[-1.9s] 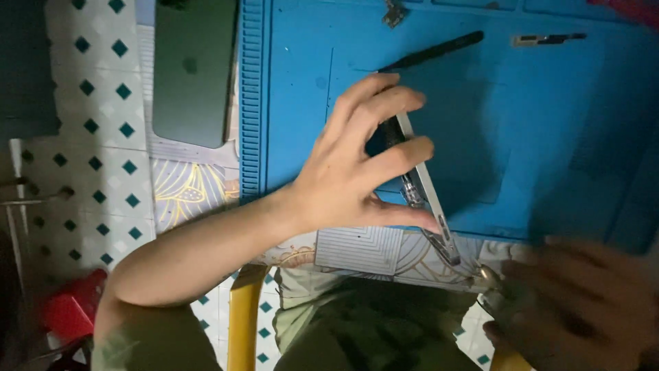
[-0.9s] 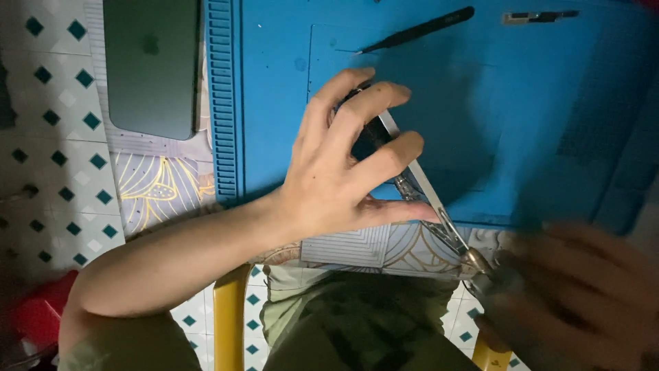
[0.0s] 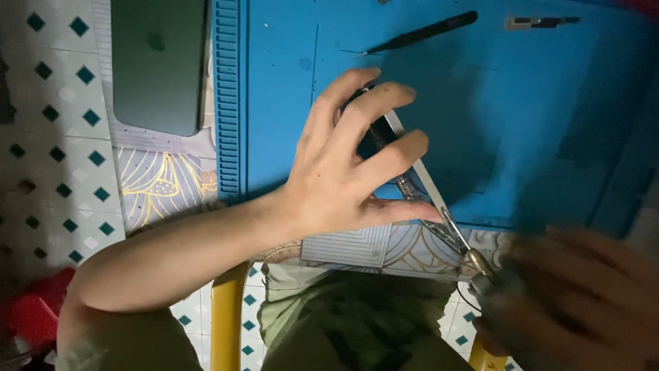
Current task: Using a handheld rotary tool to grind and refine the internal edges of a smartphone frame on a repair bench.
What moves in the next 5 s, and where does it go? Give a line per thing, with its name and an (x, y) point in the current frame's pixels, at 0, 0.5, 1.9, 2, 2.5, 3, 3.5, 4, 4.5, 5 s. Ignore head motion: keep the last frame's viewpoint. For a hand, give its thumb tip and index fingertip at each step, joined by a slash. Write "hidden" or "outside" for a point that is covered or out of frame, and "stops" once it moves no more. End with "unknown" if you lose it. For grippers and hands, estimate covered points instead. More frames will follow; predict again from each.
gray handheld rotary tool: (522, 314) (524, 318) (518, 322) (515, 320) (509, 323) (505, 320) (505, 323) (502, 320) (524, 325) (523, 323)
right hand: (482, 330)/(492, 304) (478, 338)/(491, 304) (473, 334)/(488, 307) (473, 340)/(487, 309) (480, 343)/(476, 312) (469, 353)/(474, 307) (468, 358)/(472, 316) (465, 337)/(472, 308) (469, 335)/(480, 310) (490, 339)/(486, 312)

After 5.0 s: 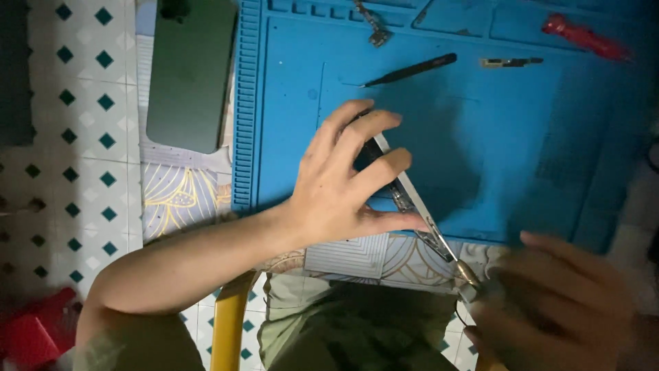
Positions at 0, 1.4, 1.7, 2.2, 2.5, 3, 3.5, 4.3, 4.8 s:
silver-edged smartphone frame: (404, 185) (417, 201) (427, 207) (486, 187) (499, 225) (464, 219) (444, 257) (412, 235) (411, 235)
gray handheld rotary tool: (507, 322) (557, 287) (547, 278) (559, 229) (553, 240) (527, 251) (549, 315) (505, 316) (507, 326)
left hand: (431, 230)/(403, 162) (420, 224)/(403, 180) (422, 219)/(409, 172) (423, 224)/(452, 227) (483, 328)/(490, 272) (454, 248)/(454, 191) (426, 249)/(427, 224) (398, 233)/(412, 229) (396, 233)/(413, 226)
right hand: (478, 338)/(473, 312) (567, 265)/(559, 222) (552, 251)/(547, 208) (490, 199)/(569, 178) (480, 230)/(548, 190) (447, 237)/(502, 186) (474, 321)/(522, 276) (508, 332)/(488, 317) (515, 340)/(497, 322)

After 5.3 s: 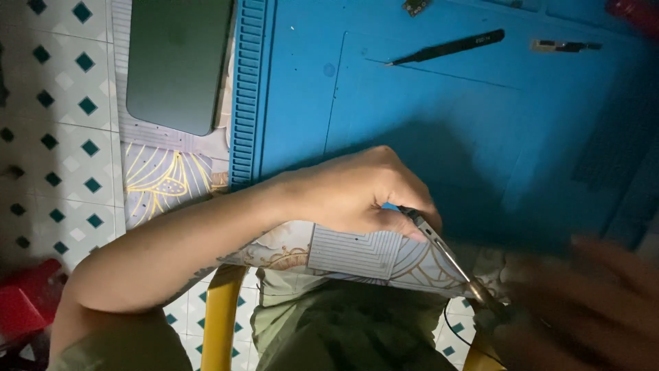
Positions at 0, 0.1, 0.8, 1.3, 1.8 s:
right hand: (524, 363)/(498, 331) (526, 352)/(491, 327) (566, 331)/(501, 339) (553, 336)/(498, 341) (552, 345)/(487, 337)

